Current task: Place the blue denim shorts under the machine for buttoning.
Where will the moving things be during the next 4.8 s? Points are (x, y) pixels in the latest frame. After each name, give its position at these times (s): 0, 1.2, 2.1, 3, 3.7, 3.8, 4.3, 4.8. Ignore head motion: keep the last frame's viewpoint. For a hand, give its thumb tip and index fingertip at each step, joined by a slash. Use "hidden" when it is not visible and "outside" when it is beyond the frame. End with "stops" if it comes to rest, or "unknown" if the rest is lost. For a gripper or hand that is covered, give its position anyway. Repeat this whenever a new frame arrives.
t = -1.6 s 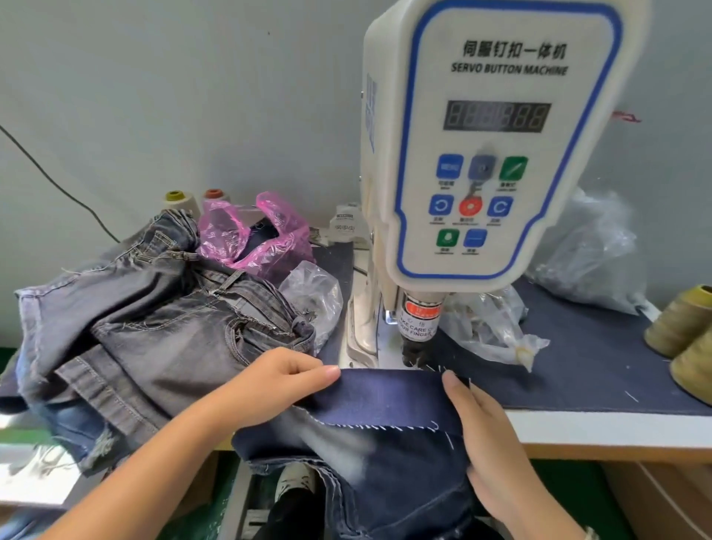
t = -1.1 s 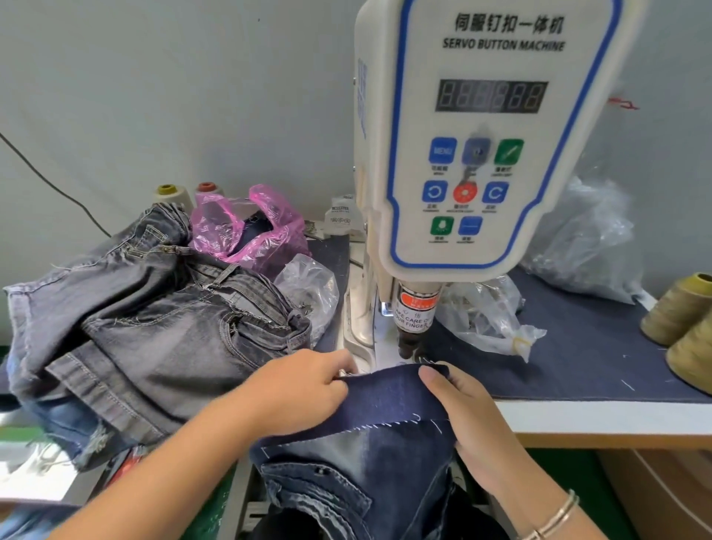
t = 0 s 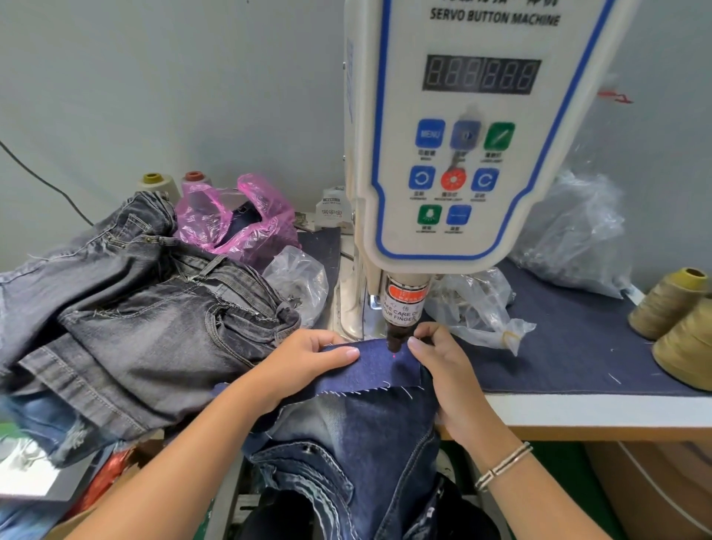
blue denim shorts: (350, 434) (349, 434) (347, 439) (349, 443) (243, 383) (233, 370) (204, 333) (221, 339)
left hand: (363, 349)/(349, 368) (357, 352)/(350, 364) (353, 356)/(349, 364) (365, 374)/(356, 383) (214, 243)/(224, 230) unknown
right hand: (405, 343)/(405, 341) (408, 347)/(420, 345) (409, 349)/(420, 342) (412, 361)/(421, 355) (413, 385)/(387, 355) (446, 333)/(440, 326) (464, 308)/(455, 313) (469, 313)/(465, 317)

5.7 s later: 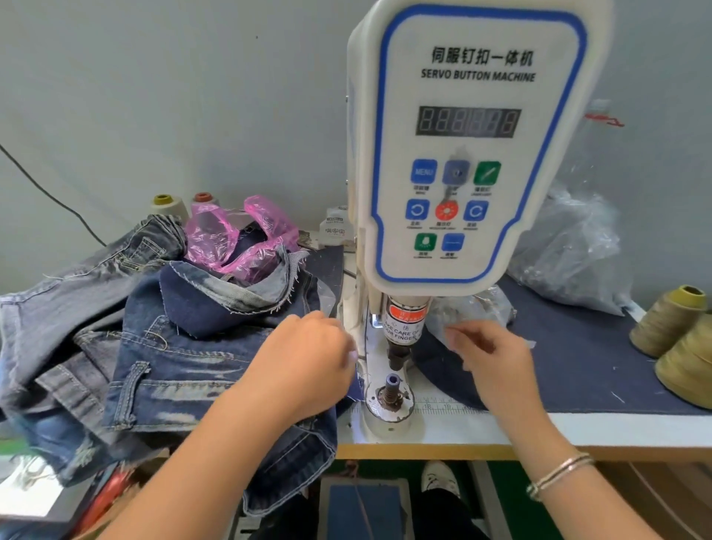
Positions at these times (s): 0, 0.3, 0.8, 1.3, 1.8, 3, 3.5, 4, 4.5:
blue denim shorts: (217, 362) (218, 364) (218, 364) (218, 364) (218, 364) (175, 349) (173, 358) (170, 361) (176, 358)
left hand: (358, 341)/(354, 353) (387, 389)/(399, 388) (387, 371)/(395, 367) (388, 372)/(395, 365) (370, 390)/(391, 366) (225, 330)/(244, 313) (229, 334)/(251, 313) (240, 317)/(251, 309) (270, 312)/(278, 310)
right hand: (447, 331)/(444, 330) (407, 368)/(405, 369) (403, 359)/(391, 375) (401, 356)/(387, 366) (406, 358)/(391, 365) (312, 311)/(310, 311) (319, 313)/(310, 310) (320, 312)/(311, 310) (297, 312)/(301, 321)

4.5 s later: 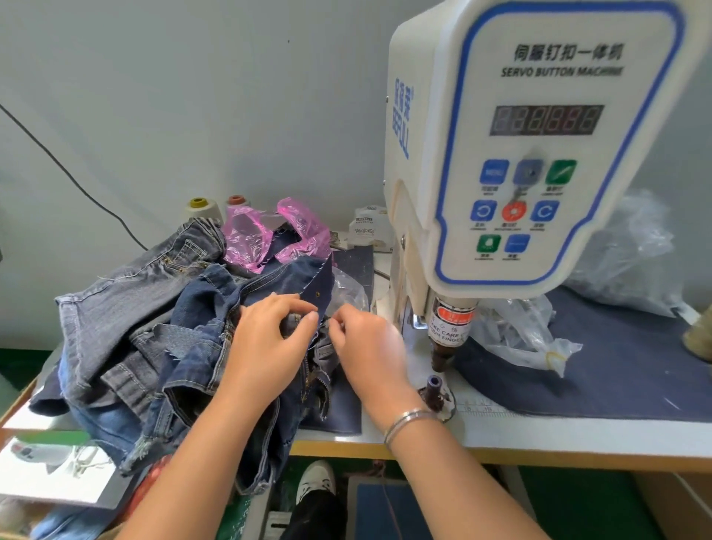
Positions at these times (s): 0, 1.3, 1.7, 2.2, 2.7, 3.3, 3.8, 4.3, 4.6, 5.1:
blue denim shorts: (228, 356) (257, 359) (257, 359) (257, 359) (257, 359) (257, 359) (251, 378) (284, 397) (275, 399) (278, 433)
left hand: (312, 313)/(319, 310) (430, 372)/(437, 381) (429, 373)/(434, 380) (438, 374)/(439, 372) (437, 373)/(440, 368) (324, 232)/(320, 223) (355, 359)/(363, 350) (296, 365)/(297, 297) (270, 329)/(260, 324) (253, 316)/(273, 293)
right hand: (336, 312)/(339, 321) (443, 381)/(428, 377) (476, 385)/(468, 377) (474, 388)/(465, 381) (473, 391)/(465, 385) (476, 397)/(469, 398) (333, 330)/(314, 318) (329, 317)/(292, 288) (292, 325)/(264, 290) (260, 304)/(273, 323)

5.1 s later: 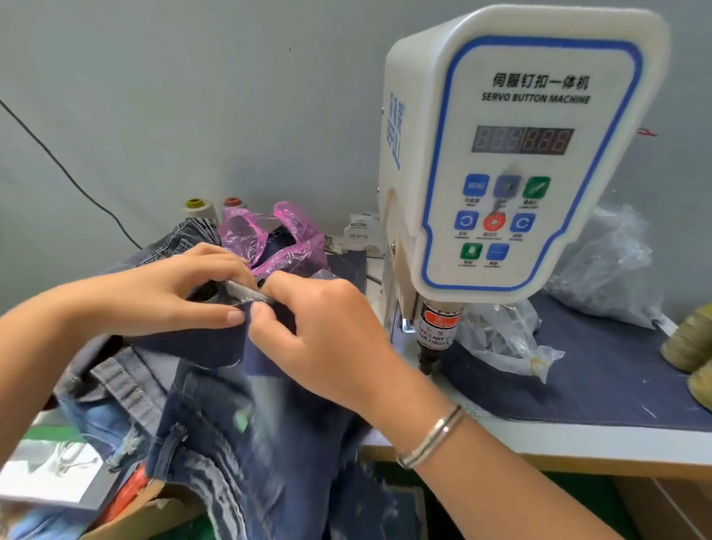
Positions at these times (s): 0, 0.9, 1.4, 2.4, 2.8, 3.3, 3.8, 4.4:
blue denim shorts: (267, 429) (467, 479) (449, 474) (445, 464) (450, 460) (444, 465) (441, 464) (436, 464)
left hand: (246, 314)/(267, 293) (382, 403)/(372, 399) (388, 395)/(373, 410) (395, 385)/(403, 387) (396, 384)/(407, 378) (394, 386)/(403, 374) stops
right hand: (254, 303)/(266, 321) (481, 389)/(497, 408) (453, 380)/(470, 406) (459, 377)/(482, 391) (478, 371)/(487, 386) stops

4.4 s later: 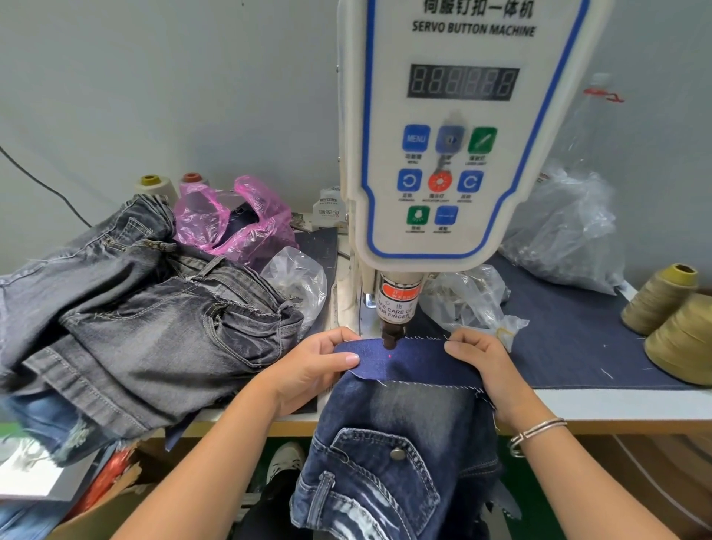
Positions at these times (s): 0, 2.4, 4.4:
blue denim shorts: (398, 436) (226, 398) (146, 324)
left hand: (361, 360)/(369, 347) (230, 200)/(243, 166) (114, 254)/(116, 230)
right hand: (439, 343)/(451, 359) (317, 446)/(287, 382) (176, 386)/(180, 331)

